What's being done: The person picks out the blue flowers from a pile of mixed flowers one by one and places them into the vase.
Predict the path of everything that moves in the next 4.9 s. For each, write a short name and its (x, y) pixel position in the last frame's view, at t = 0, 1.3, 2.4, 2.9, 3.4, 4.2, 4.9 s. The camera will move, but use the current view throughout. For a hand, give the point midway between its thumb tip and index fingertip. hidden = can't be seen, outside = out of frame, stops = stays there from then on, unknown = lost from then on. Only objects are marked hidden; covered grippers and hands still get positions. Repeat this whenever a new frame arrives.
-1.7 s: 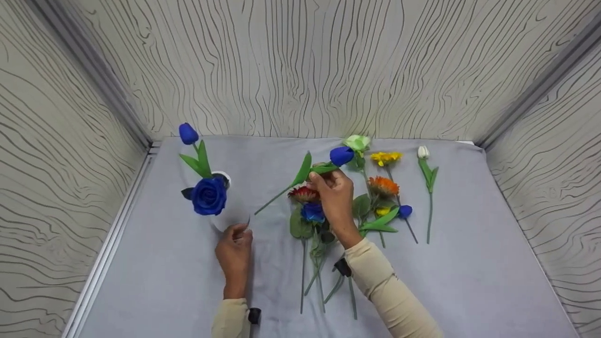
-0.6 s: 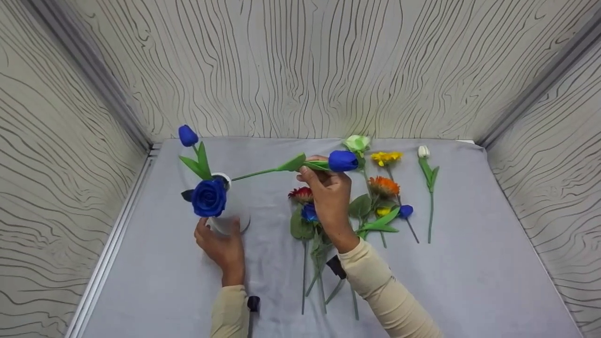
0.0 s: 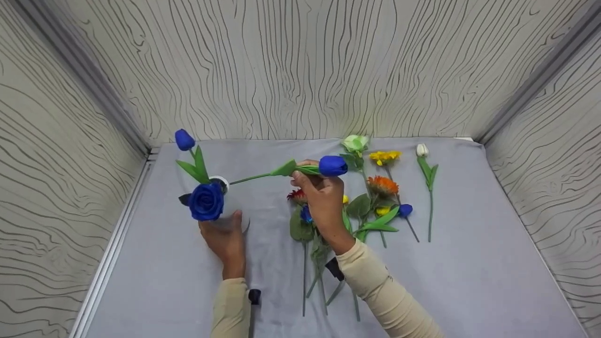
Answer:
blue tulip: (296, 169) (268, 167) (223, 183) (218, 180) stops
right hand: (304, 177) (272, 176) (239, 198) (236, 199) (233, 190) (247, 210) (287, 227)

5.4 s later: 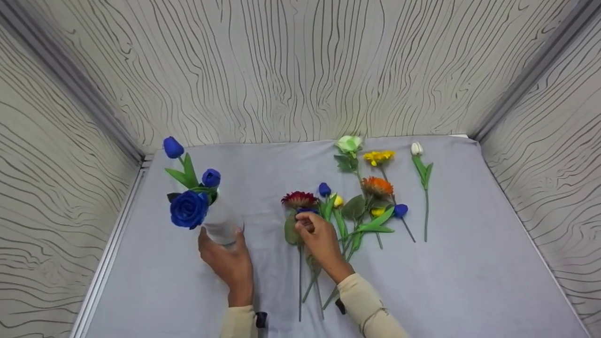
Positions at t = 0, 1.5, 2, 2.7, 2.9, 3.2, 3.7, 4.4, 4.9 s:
left hand: (229, 236) (311, 255) (316, 261) (314, 266) (315, 268) (319, 262) (329, 260) (328, 259) (321, 259)
right hand: (303, 229) (342, 238) (335, 248) (336, 247) (338, 245) (338, 244) (337, 249) (364, 238) (372, 232)

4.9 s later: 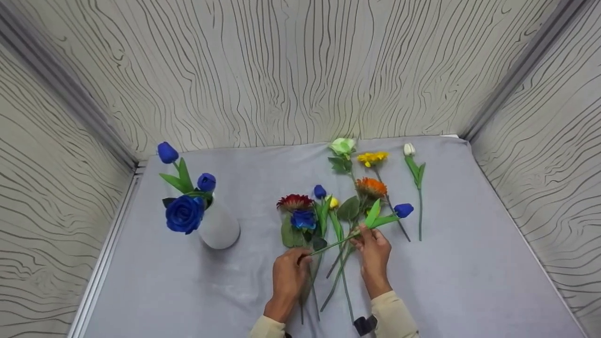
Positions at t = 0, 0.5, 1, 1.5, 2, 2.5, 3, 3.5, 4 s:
blue tulip: (366, 226) (358, 223) (328, 219) (307, 223) (308, 184) (297, 161) (282, 165) (273, 168) (261, 168)
left hand: (318, 261) (315, 261) (312, 257) (303, 249) (270, 242) (234, 245) (213, 237) (213, 226) (215, 224)
right hand: (368, 232) (361, 229) (332, 227) (315, 228) (317, 190) (308, 168) (292, 172) (282, 174) (267, 176)

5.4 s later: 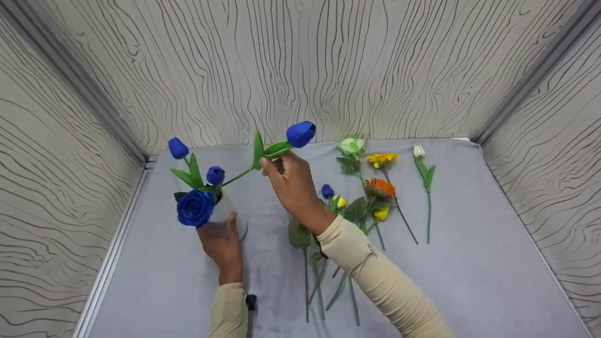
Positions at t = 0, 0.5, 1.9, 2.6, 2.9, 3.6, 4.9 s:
blue tulip: (261, 161) (251, 164) (247, 156) (238, 156) (231, 158) (231, 147) (223, 141)
right hand: (270, 167) (260, 173) (255, 163) (245, 162) (240, 165) (238, 158) (229, 156)

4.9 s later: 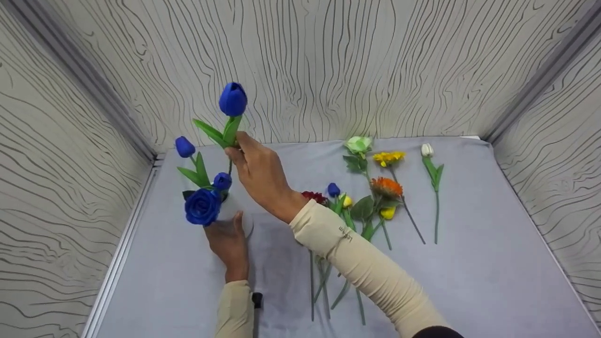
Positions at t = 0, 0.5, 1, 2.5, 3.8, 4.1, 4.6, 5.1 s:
blue tulip: (228, 140) (222, 148) (224, 139) (223, 170) stops
left hand: (230, 219) (231, 218) (232, 219) (229, 218) (230, 218) (229, 217) (231, 220) (260, 239)
right hand: (234, 154) (228, 164) (230, 157) (229, 183) (227, 170) (231, 173) (257, 182) (338, 201)

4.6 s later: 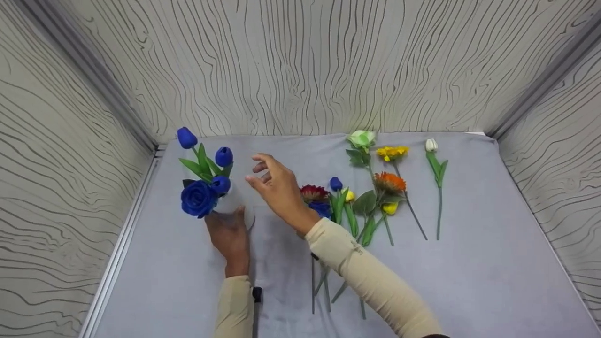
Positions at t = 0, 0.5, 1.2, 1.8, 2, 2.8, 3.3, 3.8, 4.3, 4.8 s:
blue tulip: (337, 207) (337, 207) (338, 205) (337, 203) (337, 203) (331, 183) (323, 161) (306, 145) (304, 139) (287, 143)
left hand: (233, 213) (262, 232) (334, 252) (337, 253) (337, 253) (309, 241) (282, 235) (257, 234) (240, 234) (230, 223)
right hand: (260, 175) (340, 196) (347, 219) (345, 214) (345, 208) (336, 188) (333, 172) (330, 157) (323, 150) (306, 153)

